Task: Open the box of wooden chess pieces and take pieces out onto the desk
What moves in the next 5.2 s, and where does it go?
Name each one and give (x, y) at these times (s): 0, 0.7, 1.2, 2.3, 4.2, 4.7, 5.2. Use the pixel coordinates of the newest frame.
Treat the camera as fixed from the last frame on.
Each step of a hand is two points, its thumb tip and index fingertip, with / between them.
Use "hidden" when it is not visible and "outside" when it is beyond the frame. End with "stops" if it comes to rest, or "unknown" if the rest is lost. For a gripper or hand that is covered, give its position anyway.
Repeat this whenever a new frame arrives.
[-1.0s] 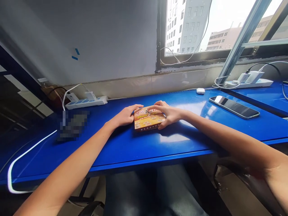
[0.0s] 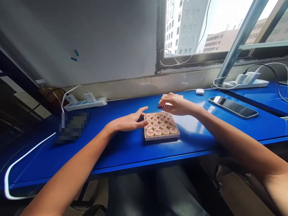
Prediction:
box tray of wooden chess pieces: (161, 126) (161, 126) (160, 126) (152, 121) (149, 123) (148, 127) (146, 124)
round wooden chess piece: hidden hidden hidden hidden (158, 105) (160, 109) (162, 113)
left hand: (150, 124)/(148, 108) (147, 117)/(150, 115) (147, 117)/(149, 114) (148, 136)/(150, 110) (144, 140)/(146, 112) (140, 144)/(146, 112) (141, 144)/(146, 114)
right hand: (163, 108)/(161, 108) (171, 119)/(170, 119) (174, 129)/(169, 126) (160, 128)/(164, 127) (159, 105)/(160, 104) (152, 119)/(150, 119) (142, 134)/(142, 136)

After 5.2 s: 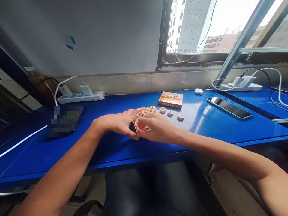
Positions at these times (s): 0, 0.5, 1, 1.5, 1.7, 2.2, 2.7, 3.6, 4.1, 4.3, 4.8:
box tray of wooden chess pieces: (146, 120) (148, 122) (142, 123) (142, 124) (142, 123) (140, 124) (142, 124) (142, 125) (141, 124) (144, 126) (143, 127)
round wooden chess piece: hidden (158, 99) (161, 117) stops
round wooden chess piece: hidden hidden hidden hidden hidden hidden hidden hidden (143, 115) (153, 101) (152, 108)
left hand: (139, 140)/(146, 111) (139, 137)/(143, 108) (132, 140)/(139, 110) (133, 141)/(140, 110) (134, 139)/(140, 110) (133, 140)/(140, 112) (133, 142)/(140, 112) (135, 140)/(142, 112) (135, 140)/(140, 111) (131, 145)/(139, 111) (133, 145)/(135, 112)
right hand: (141, 130)/(141, 132) (160, 99)/(162, 101) (161, 112)/(162, 115) (155, 111)/(155, 110) (157, 106)/(157, 106) (145, 123)/(145, 122) (155, 101)/(155, 101) (146, 116)/(144, 117) (145, 118)/(142, 113) (152, 103)/(151, 100) (149, 104)/(153, 107)

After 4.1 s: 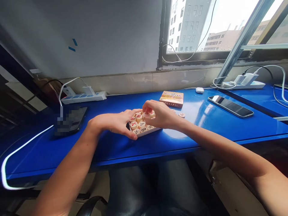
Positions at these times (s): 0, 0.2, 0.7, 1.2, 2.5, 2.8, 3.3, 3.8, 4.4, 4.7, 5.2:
box tray of wooden chess pieces: (144, 124) (146, 125) (145, 126) (146, 124) (147, 129) (147, 130) (148, 131) (148, 138) (150, 137) (150, 138) (149, 135)
round wooden chess piece: (145, 115) (154, 101) (153, 108) hidden hidden hidden hidden hidden hidden hidden hidden
round wooden chess piece: hidden hidden hidden hidden (149, 105) (154, 111) hidden hidden hidden hidden hidden
round wooden chess piece: hidden hidden hidden hidden hidden hidden hidden hidden hidden (150, 119) (154, 101)
left hand: (138, 139)/(142, 111) (134, 143)/(141, 111) (136, 144)/(137, 112) (141, 141)/(139, 113) (139, 151)/(139, 119) (140, 151)/(138, 120) (140, 151)/(139, 120) (137, 161)/(141, 124) (139, 158)/(141, 122) stops
right hand: (147, 117)/(144, 113) (154, 102)/(153, 99) (150, 103)/(155, 106) (157, 107)/(155, 109) (149, 106)/(147, 102) (154, 109)/(153, 111) (154, 116)/(154, 115) (147, 107)/(148, 107) (149, 126)/(149, 124) (150, 119)/(151, 119) (152, 101)/(153, 100)

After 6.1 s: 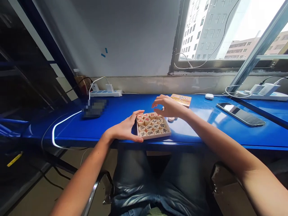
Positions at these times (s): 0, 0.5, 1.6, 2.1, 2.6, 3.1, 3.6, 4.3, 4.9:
round wooden chess piece: hidden hidden hidden (155, 103) (148, 110) stops
round wooden chess piece: hidden hidden hidden hidden hidden hidden hidden (148, 112) (152, 106)
left hand: (142, 141)/(143, 111) (143, 141)/(145, 111) (143, 141)/(144, 109) (142, 141)/(145, 110) (142, 142)/(147, 112) (142, 142)/(147, 113) stops
right hand: (155, 110)/(152, 109) (151, 115)/(151, 114) (141, 122)/(142, 124) (156, 103)/(156, 103) (150, 107)/(150, 109) (160, 115)/(158, 113) (160, 99)/(159, 98) (152, 118)/(153, 117) (152, 105)/(155, 109)

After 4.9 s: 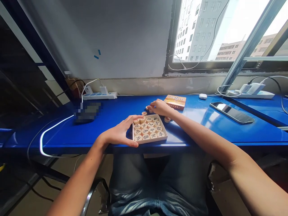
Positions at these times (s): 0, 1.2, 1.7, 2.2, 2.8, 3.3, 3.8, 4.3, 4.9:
orange printed box lid: (175, 102) (175, 102) (175, 102) (175, 102) (175, 102) (173, 102) (170, 100) (168, 98) (173, 100)
round wooden chess piece: hidden (143, 117) (141, 111) hidden hidden (145, 107) (145, 107) (145, 107) hidden
round wooden chess piece: hidden hidden hidden (137, 118) (129, 107) (140, 107) (140, 107) (140, 107) hidden
left hand: (139, 146)/(143, 117) (139, 147)/(139, 111) (139, 147)/(137, 110) (141, 144)/(135, 108) (140, 144)/(141, 116) (140, 144)/(141, 116) (140, 105)/(141, 101) (146, 110)/(146, 104) (151, 103)/(152, 105)
right hand: (148, 107)/(151, 111) (143, 119)/(144, 117) (142, 106)/(141, 107) (137, 119)/(136, 114) (130, 108)/(129, 108) (164, 102)/(167, 96) (168, 106)/(171, 98) (162, 97)/(163, 99) (150, 106)/(154, 108)

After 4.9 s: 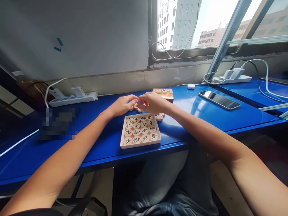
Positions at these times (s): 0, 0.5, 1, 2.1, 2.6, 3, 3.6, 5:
box tray of wooden chess pieces: (140, 131) (140, 131) (131, 130) (134, 133) stops
left hand: (138, 102)/(140, 103) (150, 115)/(148, 116) (131, 113)/(129, 116) (130, 117)/(133, 116) (131, 116)/(135, 116) (131, 117)/(136, 115) (131, 116)/(135, 114) (134, 120)/(127, 120)
right hand: (138, 106)/(142, 107) (172, 85)/(173, 87) (141, 106)/(141, 108) (138, 118)/(141, 116) (139, 118)/(141, 116) (139, 120)/(141, 116) (155, 94)/(158, 94) (132, 109)/(128, 108)

